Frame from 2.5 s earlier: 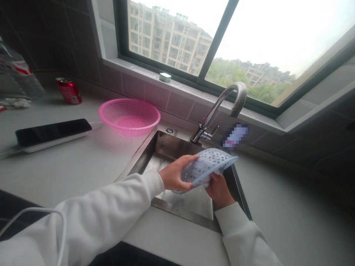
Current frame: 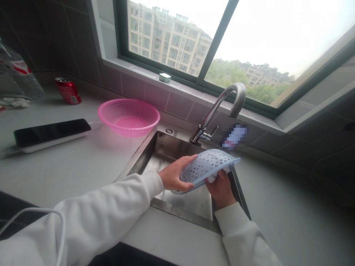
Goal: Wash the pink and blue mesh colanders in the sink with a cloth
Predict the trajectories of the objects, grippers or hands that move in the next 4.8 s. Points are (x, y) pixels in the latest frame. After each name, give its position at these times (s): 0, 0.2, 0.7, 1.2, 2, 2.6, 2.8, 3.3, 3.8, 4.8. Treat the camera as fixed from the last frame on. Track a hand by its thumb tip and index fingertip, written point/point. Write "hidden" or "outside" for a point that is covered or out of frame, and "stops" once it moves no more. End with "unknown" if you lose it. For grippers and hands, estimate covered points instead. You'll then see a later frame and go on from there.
blue mesh colander: (208, 167) (209, 166) (209, 164) (220, 166) (209, 173) (203, 166) (204, 166) (210, 170) (209, 171) (205, 170)
white patterned cloth: (214, 174) (206, 178) (212, 176) (210, 172) (208, 170) (207, 172) (211, 172) (206, 178) (202, 177) (200, 180)
left hand: (191, 188)/(199, 155) (191, 188)/(198, 155) (191, 186)/(196, 153) (196, 190)/(197, 154) (198, 184)/(192, 154) (195, 180)/(189, 149) (197, 185)/(192, 152) (197, 188)/(196, 155) stops
right hand: (214, 165)/(211, 159) (208, 166)/(206, 160) (215, 164)/(208, 160) (214, 163)/(205, 160) (211, 163)/(204, 160) (209, 166)/(204, 159) (211, 165)/(208, 159) (207, 166)/(207, 160) (197, 172)/(198, 161) (198, 171)/(199, 163)

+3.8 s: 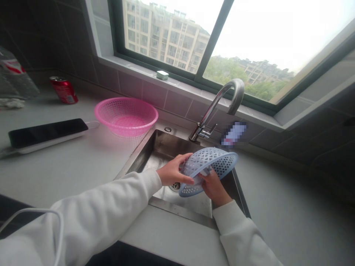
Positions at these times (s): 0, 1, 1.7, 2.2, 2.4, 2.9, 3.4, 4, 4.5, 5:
white patterned cloth: (201, 175) (199, 178) (198, 175) (200, 179) (210, 173) (207, 175) (214, 172) (204, 178) (208, 175) (210, 172)
right hand: (196, 170)/(197, 159) (197, 169)/(198, 160) (204, 167)/(200, 160) (203, 168)/(202, 159) (212, 163)/(211, 156) (207, 165)/(209, 158) (211, 163)/(212, 157) (202, 168)/(204, 158) (203, 168)/(204, 158) unknown

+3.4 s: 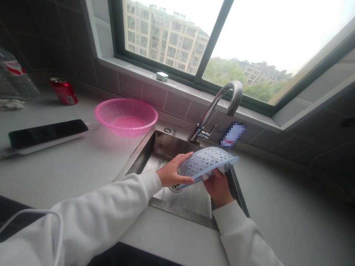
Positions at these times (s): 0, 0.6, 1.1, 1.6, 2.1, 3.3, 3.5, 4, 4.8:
white patterned cloth: (212, 172) (203, 178) (207, 176) (209, 173) (210, 170) (200, 176) (201, 175) (200, 175) (198, 177)
right hand: (210, 164)/(211, 157) (201, 169)/(203, 159) (202, 169)/(203, 158) unknown

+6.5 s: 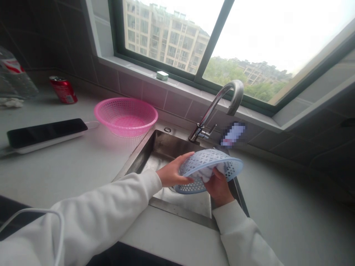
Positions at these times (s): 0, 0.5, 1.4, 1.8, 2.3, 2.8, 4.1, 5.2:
white patterned cloth: (208, 172) (203, 176) (208, 176) (213, 176) (210, 177) (210, 175) (209, 172) (202, 178)

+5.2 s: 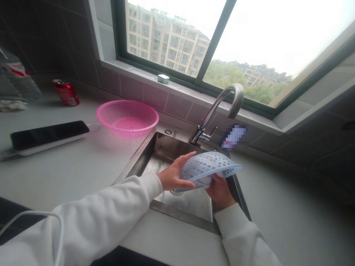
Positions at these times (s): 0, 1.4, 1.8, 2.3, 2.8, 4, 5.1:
white patterned cloth: (204, 180) (210, 180) (206, 182) (205, 183) (211, 178) (198, 168) (189, 166)
left hand: (194, 189)/(196, 154) (193, 190)/(198, 159) (193, 190)/(199, 159) (193, 190)/(199, 159) (196, 190)/(198, 155) (192, 177)/(192, 152) (190, 168)/(188, 147)
right hand: (210, 170)/(209, 164) (209, 169)/(208, 164) (209, 169)/(206, 162) (208, 170)/(205, 162) (213, 168)/(209, 162) (201, 164)/(198, 158) (189, 165)/(188, 157)

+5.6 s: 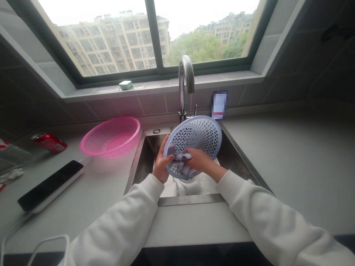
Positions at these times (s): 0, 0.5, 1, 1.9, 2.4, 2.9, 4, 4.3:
blue mesh colander: (194, 145) (198, 146) (191, 143) (197, 148) (198, 150) (199, 148) (197, 147) (193, 153)
white patterned cloth: (181, 163) (181, 159) (189, 155) (181, 162) (189, 162) (187, 165) (181, 159) (179, 163)
left hand: (175, 155)/(169, 136) (178, 157)/(174, 138) (173, 155)/(166, 136) (177, 156)/(171, 137) (181, 163)/(176, 138) (184, 161)/(177, 138) (172, 152)/(171, 136) (161, 145)/(169, 137)
right hand: (186, 161)/(185, 158) (179, 156)/(178, 151) (194, 153)/(194, 150) (182, 161)/(181, 156) (187, 150)/(182, 147) (181, 154)/(178, 150) (179, 152)/(176, 146) (178, 160)/(180, 155)

